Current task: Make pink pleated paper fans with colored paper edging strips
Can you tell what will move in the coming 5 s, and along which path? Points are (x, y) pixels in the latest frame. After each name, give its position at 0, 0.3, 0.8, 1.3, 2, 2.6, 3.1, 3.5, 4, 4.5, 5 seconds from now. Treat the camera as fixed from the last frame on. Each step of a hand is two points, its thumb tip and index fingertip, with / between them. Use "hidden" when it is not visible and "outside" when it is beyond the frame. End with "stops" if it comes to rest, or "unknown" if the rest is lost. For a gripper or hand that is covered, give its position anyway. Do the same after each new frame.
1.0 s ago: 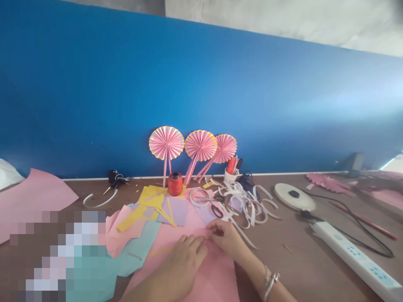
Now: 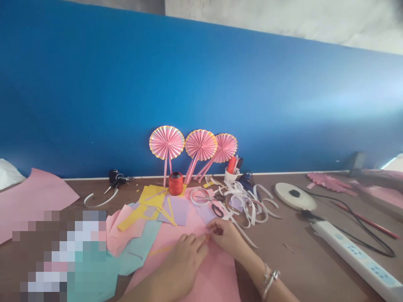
pink paper sheet with yellow edging: (200, 273) (200, 273) (201, 273) (202, 272) (197, 271) (196, 270) (191, 265) (191, 265) (191, 260) (181, 271) (181, 271)
thin lavender paper strip: hidden hidden hidden hidden hidden hidden hidden hidden hidden (174, 230) (168, 237)
left hand: (192, 263)/(210, 252) (193, 265)/(208, 256) (192, 265)/(209, 251) (191, 262)/(205, 252) (203, 238)/(206, 239) (200, 234)/(201, 238) (198, 235)/(197, 237) (177, 213)/(180, 215) (153, 198)/(152, 192) (157, 238)/(166, 240) (152, 246)/(159, 247)
right hand: (214, 235)/(206, 230) (216, 237)/(207, 231) (217, 237)/(208, 232) (215, 237)/(205, 236) (216, 235)/(211, 240) (219, 217)/(217, 216) (214, 230)/(210, 212) (219, 237)/(211, 218) (222, 232)/(215, 219) (208, 231)/(201, 216) (183, 235)/(178, 242)

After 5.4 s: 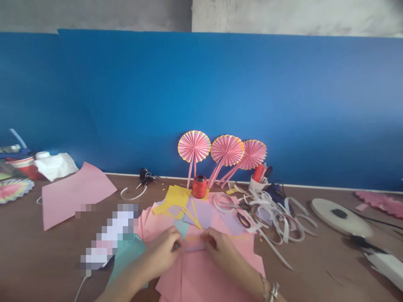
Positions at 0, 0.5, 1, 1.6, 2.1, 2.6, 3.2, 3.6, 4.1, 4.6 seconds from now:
thin lavender paper strip: (195, 248) (195, 254) (197, 259) (201, 247) (199, 243) (201, 251) (198, 242) stops
left hand: (178, 246)/(180, 251) (179, 252)/(182, 253) (169, 250)/(178, 243) (190, 249)/(193, 252) (183, 248)/(186, 256) (186, 254)/(190, 266) (186, 234)/(193, 232) (185, 238)/(187, 242) (183, 232)/(184, 237) (182, 233)/(184, 237)
right hand: (210, 245)/(202, 243) (215, 255)/(204, 250) (218, 253)/(206, 247) (215, 245)/(205, 240) (215, 245)/(205, 239) (217, 245)/(206, 241) (214, 241)/(205, 235) (215, 238)/(206, 232) (216, 243)/(205, 235) (217, 242)/(206, 233)

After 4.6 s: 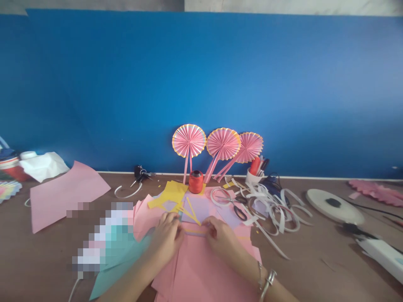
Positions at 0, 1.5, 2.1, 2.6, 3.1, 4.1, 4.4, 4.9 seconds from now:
thin lavender paper strip: (194, 234) (194, 229) (194, 227) (194, 227) (198, 233) (199, 238) (199, 238) (201, 241)
left hand: (179, 229)/(181, 233) (184, 238)/(198, 232) (208, 279)/(210, 258) (200, 273)/(209, 249) (173, 245)/(183, 221) (175, 243)/(183, 222) (162, 245)/(172, 220) (199, 286)/(209, 268)
right hand: (214, 236)/(203, 228) (223, 232)/(212, 220) (220, 210)/(218, 214) (213, 208)/(213, 210) (217, 203)/(213, 203) (220, 228)/(217, 232) (222, 235)/(220, 243) (222, 242)/(225, 247)

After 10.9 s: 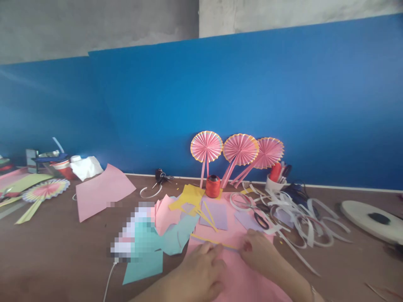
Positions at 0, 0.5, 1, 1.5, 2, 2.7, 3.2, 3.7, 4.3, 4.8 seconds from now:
thin lavender paper strip: (222, 247) (207, 249) stops
left hand: (226, 289)/(225, 272) (225, 288)/(224, 270) (224, 287)/(221, 270) (227, 284)/(222, 271) (227, 286)/(218, 275) (228, 287)/(219, 277) (226, 284)/(218, 277) (225, 283)/(216, 279) stops
right hand: (248, 248)/(246, 253) (255, 250)/(254, 247) (252, 233)/(251, 240) (237, 236)/(235, 244) (241, 214)/(237, 219) (241, 222)/(240, 226) (240, 222)/(238, 224) (235, 216)/(235, 219) (237, 216)/(234, 217) (238, 220)/(235, 220)

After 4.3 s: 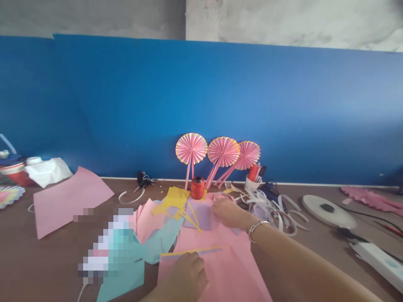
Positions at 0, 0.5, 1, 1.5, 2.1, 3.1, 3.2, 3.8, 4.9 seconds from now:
short lavender paper strip: hidden hidden (219, 213) (221, 245) (222, 248) stops
left hand: (209, 281)/(200, 280) (207, 280)/(197, 281) (208, 278)/(199, 283) (214, 281)/(214, 265) (213, 269)/(217, 261) (216, 268)/(218, 263) (214, 269)/(218, 264) (216, 268)/(217, 264) (213, 271)/(215, 263)
right hand: (220, 215)/(217, 216) (221, 219)/(218, 219) (216, 212)/(213, 212) (228, 240)/(220, 236) (230, 250)/(219, 239) (229, 249)/(219, 240) (229, 249)/(219, 240) (228, 248)/(218, 240) (230, 251)/(217, 240)

